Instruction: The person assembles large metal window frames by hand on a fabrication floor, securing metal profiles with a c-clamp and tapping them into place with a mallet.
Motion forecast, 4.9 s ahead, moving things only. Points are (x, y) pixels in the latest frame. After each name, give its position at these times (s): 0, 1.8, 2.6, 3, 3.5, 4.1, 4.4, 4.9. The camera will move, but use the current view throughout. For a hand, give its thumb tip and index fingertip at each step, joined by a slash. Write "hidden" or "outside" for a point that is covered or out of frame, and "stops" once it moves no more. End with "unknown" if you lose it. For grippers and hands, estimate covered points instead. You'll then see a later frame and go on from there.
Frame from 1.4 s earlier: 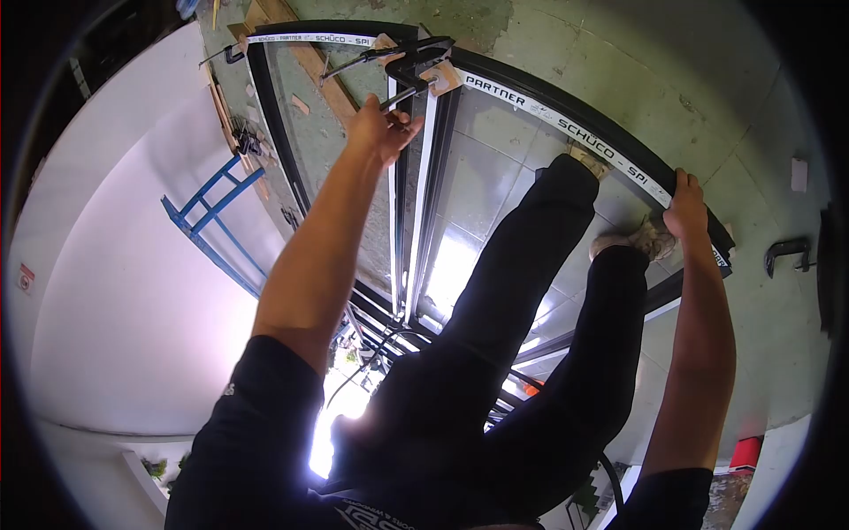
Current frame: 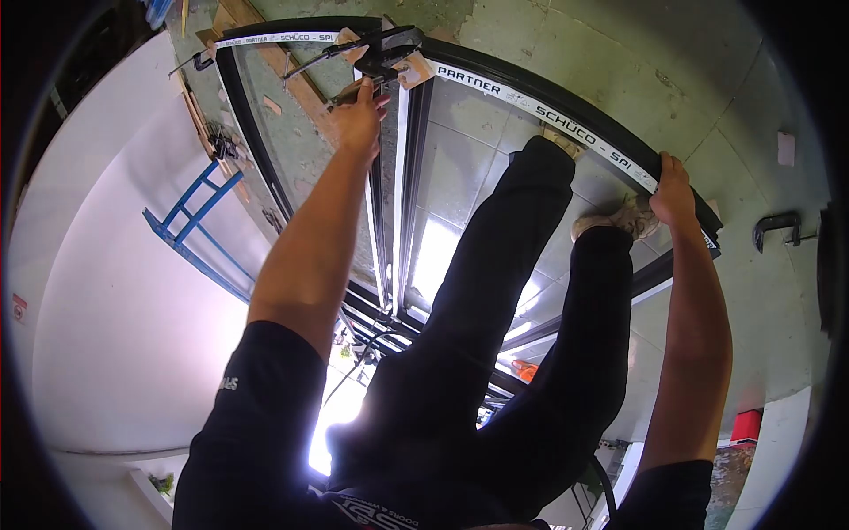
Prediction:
black C-clamp: (385, 56) hidden outside stops
small square wooden pad: (414, 70) (414, 70) (411, 37) outside stops
large black window frame with white tape: (557, 114) hidden (589, 129) (626, 153) (628, 175) stops

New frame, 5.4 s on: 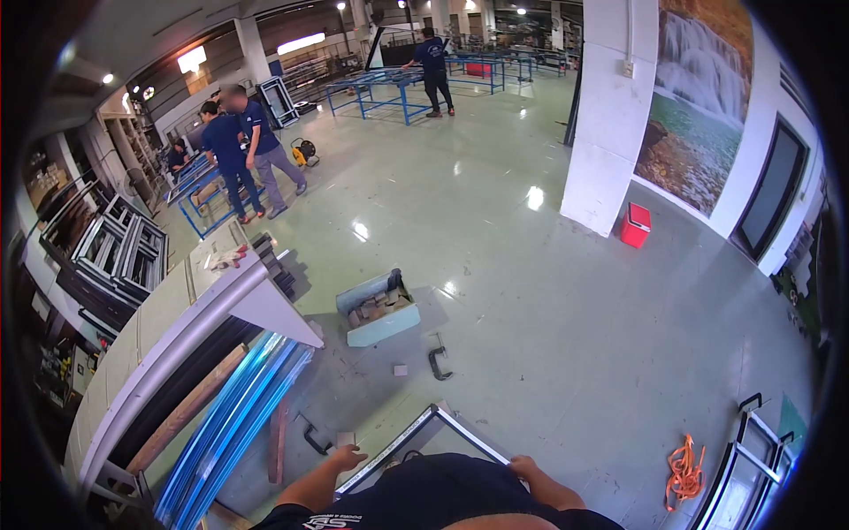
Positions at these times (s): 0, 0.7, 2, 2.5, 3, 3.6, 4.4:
left hand: (369, 457)/(358, 449) (377, 502)/(367, 496) (383, 493)/(373, 488) (385, 494)/(375, 488) stops

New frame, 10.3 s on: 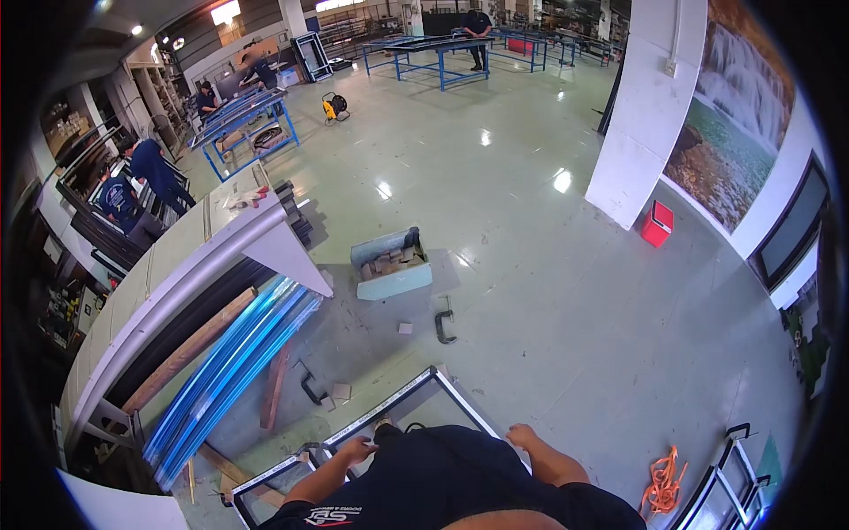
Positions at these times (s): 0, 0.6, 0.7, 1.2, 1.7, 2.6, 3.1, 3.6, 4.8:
left hand: (378, 446)/(368, 441) (379, 446)/(369, 440) (380, 446)/(370, 440) (380, 449)/(370, 443) (379, 451)/(369, 445) (384, 444)/(374, 439) (383, 441)/(373, 434) (378, 450)/(370, 442) (360, 413)/(357, 413)
right hand: (508, 436)/(508, 428) (510, 437)/(510, 428) (510, 436)/(511, 427) (509, 438)/(510, 429) (507, 438)/(507, 429) (511, 435)/(512, 427) (510, 433)/(511, 429) (510, 452)/(512, 448) (402, 422)/(399, 415)

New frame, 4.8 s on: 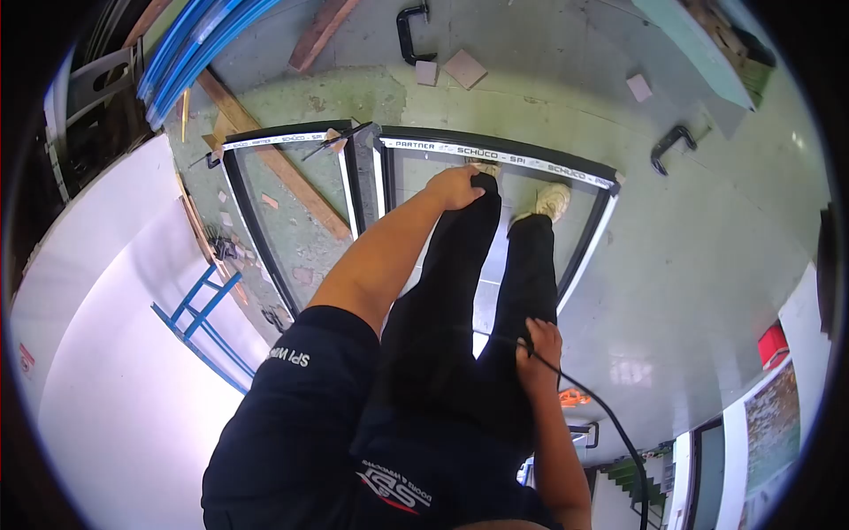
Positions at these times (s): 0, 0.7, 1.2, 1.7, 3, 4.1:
larger square wooden pad: (464, 69) (453, 83) (392, 116) (392, 116) hidden hidden
large black window frame with white tape: (497, 151) (497, 151) (483, 144) (504, 147) (516, 346) hidden
left hand: (479, 193)/(472, 173) (464, 99)/(460, 84) (460, 124)/(448, 122) (496, 134)/(478, 129) (593, 381)/(579, 372) (469, 474)/(474, 470)
right hand: (525, 341)/(533, 321) (542, 305)/(546, 288) (544, 301)/(547, 285) (540, 318)/(540, 302) (429, 427)/(433, 417) (392, 426)/(391, 420)

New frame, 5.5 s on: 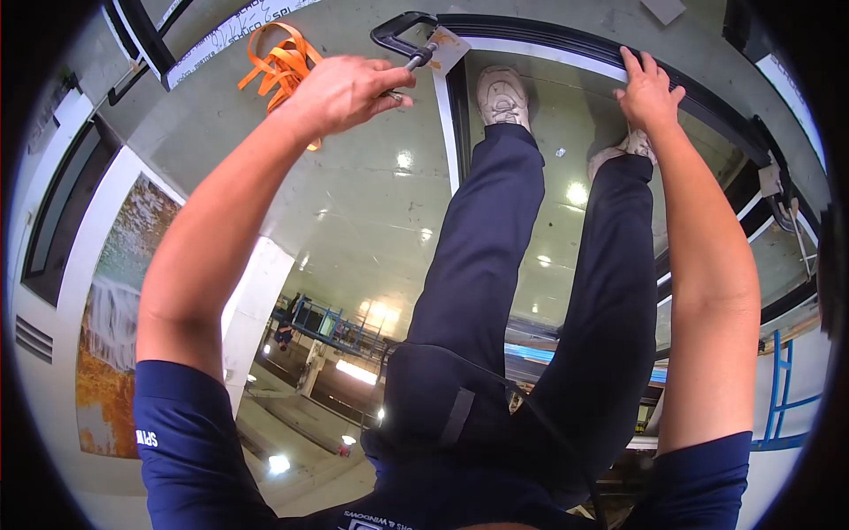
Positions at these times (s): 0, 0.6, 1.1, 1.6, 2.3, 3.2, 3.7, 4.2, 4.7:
large black window frame with white tape: hidden hidden hidden hidden hidden hidden (539, 312) (567, 356) (595, 403)
black C-clamp: (402, 33) (399, 33) (416, 31) (356, 49) (359, 62) (373, 45) (386, 28) stops
small stained square pad: (447, 50) (447, 50) (447, 50) (447, 50) (447, 50) (447, 50) (433, 38) (371, 48) (462, 82)
left hand: (406, 102)/(407, 82) (401, 69)/(394, 72) (394, 54)/(411, 28) (353, 64)/(351, 55) (325, 87)/(323, 82) (414, 10)/(421, 19) (451, 43)/(422, 24) (395, 53)/(349, 57) (674, 138)/(675, 93)
right hand: (628, 93)/(628, 51) (632, 77)/(630, 59) (634, 71)/(632, 61) (634, 74)/(632, 61) (635, 78)/(632, 61) (635, 81)/(632, 60) (635, 70)/(634, 64) (637, 74)/(629, 55) (779, 271)/(768, 259)

